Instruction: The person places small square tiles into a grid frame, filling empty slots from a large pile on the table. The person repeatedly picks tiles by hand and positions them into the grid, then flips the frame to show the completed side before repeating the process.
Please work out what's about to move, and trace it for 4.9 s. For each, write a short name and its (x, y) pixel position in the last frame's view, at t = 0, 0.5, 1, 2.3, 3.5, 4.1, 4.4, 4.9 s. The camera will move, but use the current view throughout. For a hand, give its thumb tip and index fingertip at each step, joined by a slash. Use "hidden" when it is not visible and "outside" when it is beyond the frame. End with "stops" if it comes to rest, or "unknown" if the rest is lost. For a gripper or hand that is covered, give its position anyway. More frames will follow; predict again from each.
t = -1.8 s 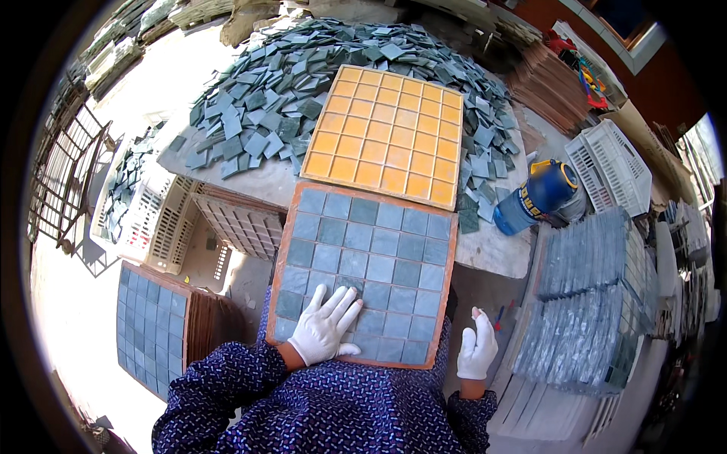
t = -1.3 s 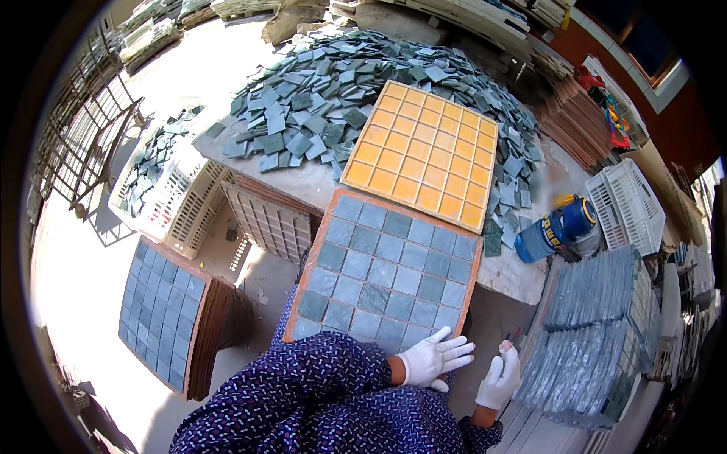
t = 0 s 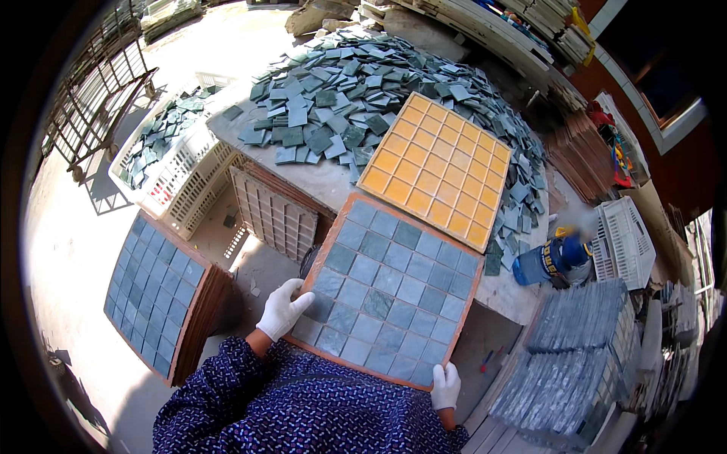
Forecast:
brown grid tray filled with tiles: (389, 293) (376, 303) (194, 283) (159, 290) (147, 282) stops
yellow grid tray: (438, 168) (438, 168) (438, 168) (438, 168) (374, 291) stops
left hand: (311, 296)/(305, 288) (301, 302)/(321, 308) (159, 353)/(165, 335) (135, 347)/(144, 367) (303, 294)/(311, 287) (342, 182)/(338, 154) (397, 99)/(392, 75) (435, 98)/(428, 89)
right hand: (439, 365)/(436, 369) (459, 370)/(459, 366) (356, 300)/(360, 279) (379, 314)/(382, 303) (390, 390)/(392, 377) (476, 212)/(495, 201) (487, 154)/(513, 138) (472, 131)/(486, 123)

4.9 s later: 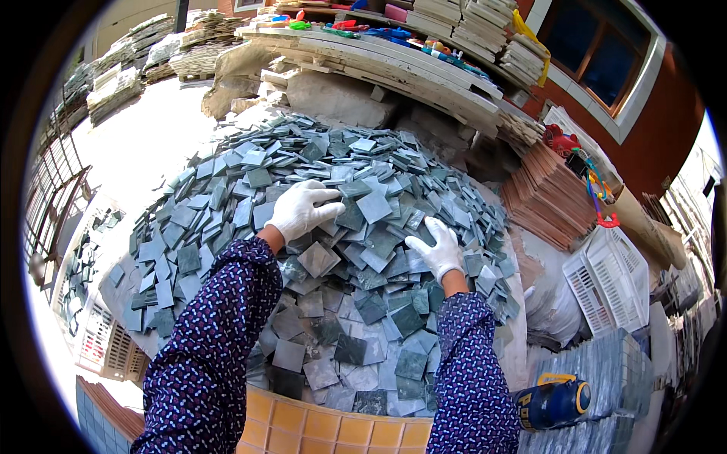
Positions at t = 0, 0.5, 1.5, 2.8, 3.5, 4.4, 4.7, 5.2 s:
bunch of gray-green square tiles: (366, 244) (365, 264) (358, 290) (353, 436) (334, 451) (342, 449) outside outside
left hand: (341, 213)/(334, 195) (303, 208)/(292, 183) (329, 249)/(315, 228) outside/(346, 429) outside/(318, 453) (310, 373)/(314, 342) outside/(294, 428) outside/(314, 449)
right hand: (406, 241)/(427, 218) (422, 248)/(446, 233) (380, 257)/(396, 242) (362, 443)/(378, 415) outside (359, 380)/(371, 347) outside/(336, 449) outside/(388, 447)

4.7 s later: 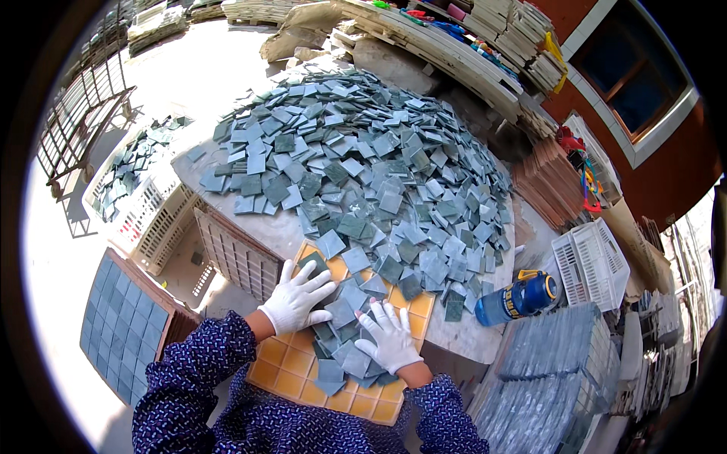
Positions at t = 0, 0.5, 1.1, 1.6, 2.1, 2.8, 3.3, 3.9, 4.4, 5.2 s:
dark green square tile: hidden hidden hidden hidden hidden (359, 367) (374, 349) (398, 395) (381, 407) (381, 409)
dark green square tile: hidden hidden hidden hidden hidden hidden (318, 315) (312, 315) (274, 344) (292, 336)
left hand: (330, 316)/(333, 283) (338, 330)/(346, 302) (288, 369)/(288, 347) (328, 370)/(327, 340) (324, 360)/(330, 365) (297, 352)/(307, 326) (313, 331)/(317, 305) (309, 321)/(308, 309) (267, 341)/(272, 330) (295, 375)/(294, 347)
right hand: (357, 343)/(359, 314) (382, 337)/(401, 316) (390, 331)/(406, 318) (393, 330)/(396, 327) (346, 356)/(348, 346) (354, 376)/(366, 342) (369, 362)/(374, 331) (386, 404)/(403, 382) (383, 418)/(386, 401) (359, 351)/(362, 332)

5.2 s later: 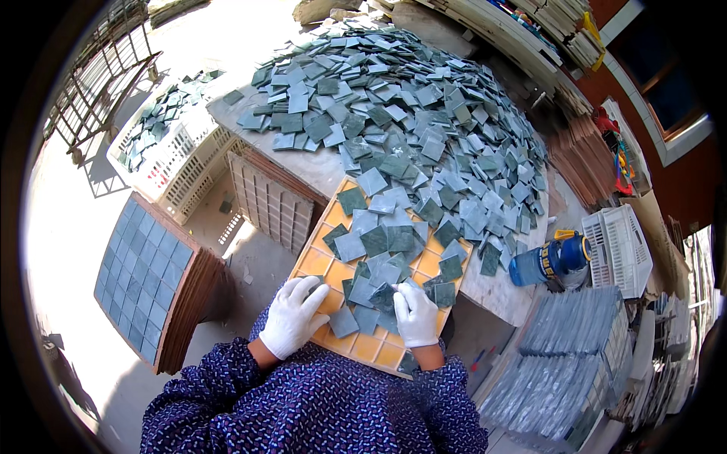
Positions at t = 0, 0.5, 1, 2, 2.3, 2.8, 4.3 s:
dark green square tile: (325, 277) (336, 271) (337, 257) (335, 265) (335, 267) (284, 277) (291, 312)
dark green square tile: hidden hidden hidden (388, 293) (387, 299) (391, 295) (350, 310)
left hand: (323, 320)/(326, 288) (333, 287)/(339, 260) (332, 271)/(337, 236) (345, 301)/(352, 276) (326, 296)/(331, 274) (287, 286)/(285, 267) (290, 322)/(290, 289)
right hand: (392, 298)/(398, 279) (413, 285)/(410, 277) (407, 225)/(409, 203) (409, 291)/(417, 277) (383, 309)/(402, 278) (383, 307)/(402, 281) (338, 323)/(349, 297)

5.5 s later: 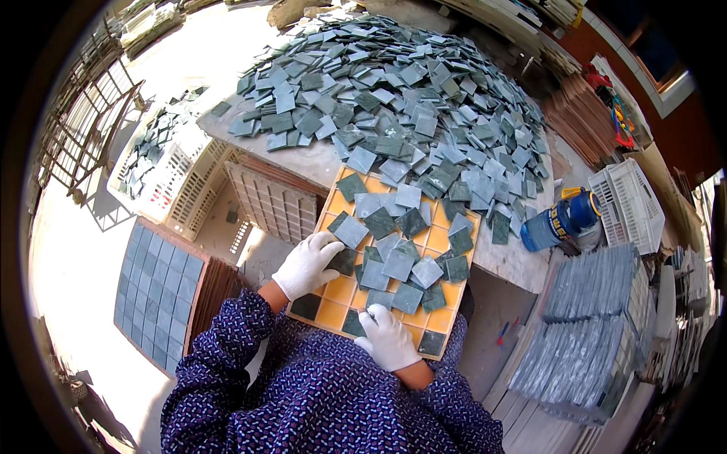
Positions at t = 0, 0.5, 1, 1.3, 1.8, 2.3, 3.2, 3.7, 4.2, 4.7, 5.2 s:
dark green square tile: (356, 323) (359, 324) (359, 324) (359, 324) (359, 324) (332, 314) stops
dark green square tile: (342, 262) (331, 316) (313, 308) (303, 303) stops
gray-green square tile: (379, 300) (374, 303) (392, 333) (390, 329) (379, 329) (357, 324) (383, 331) stops
gray square tile: hidden hidden hidden hidden hidden hidden (377, 274) (375, 281) (340, 311) (350, 324) (356, 323)
blue-green square tile: (407, 299) (407, 299) (407, 299) (407, 299) (407, 299) (407, 299) (407, 299) (413, 303) (404, 336) (404, 341) (422, 329)
left hand: (333, 272)/(341, 247) (320, 330)/(329, 304) (349, 336)/(365, 308) (320, 319)/(325, 288) (347, 336)/(359, 310) (318, 300)/(318, 288) (211, 180)/(203, 159) (370, 295)/(378, 263) (340, 330)/(343, 296) (351, 340)/(354, 310) (349, 327)/(359, 310)
right hand: (357, 336)/(360, 312) (381, 318)/(386, 290) (393, 347)/(406, 322) (399, 332)/(399, 321) (384, 336)/(387, 317) (368, 334)/(369, 316) (427, 319)/(432, 305) (419, 309)/(424, 295) (404, 347)/(406, 331) (405, 346)/(413, 331) (427, 330)/(432, 322)

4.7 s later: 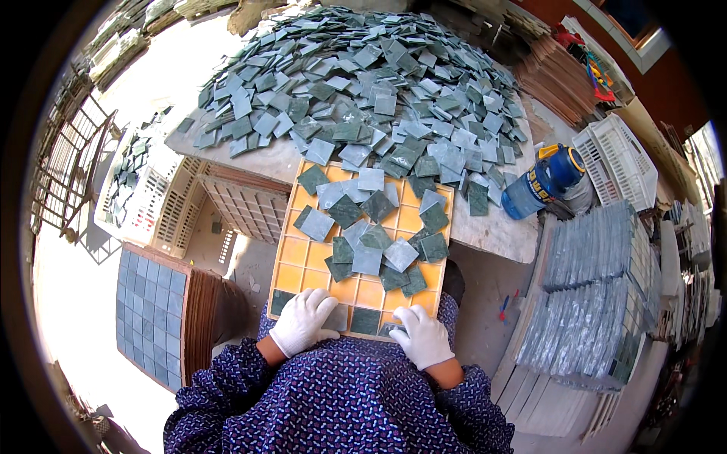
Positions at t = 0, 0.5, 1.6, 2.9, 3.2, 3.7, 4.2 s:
blue-green square tile: (390, 330) (405, 316) (411, 297) (392, 325) stops
dark green square tile: (434, 247) (434, 247) (434, 247) (438, 250) (425, 303) stops
gray square tile: (367, 260) (367, 260) (367, 260) (391, 270) (397, 298) (397, 305) (401, 299)
left hand: (337, 334)/(335, 304) (333, 321)/(341, 303) (155, 173)/(162, 158) (378, 271)/(376, 265) (386, 292)/(389, 285) (378, 323)/(385, 306) (390, 309)/(398, 287)
right hand: (393, 335)/(400, 319) (413, 315)/(418, 307) (407, 314)/(421, 283) (432, 264)/(452, 237) (427, 319)/(429, 291) (430, 315)/(433, 295) (418, 265)/(432, 238)

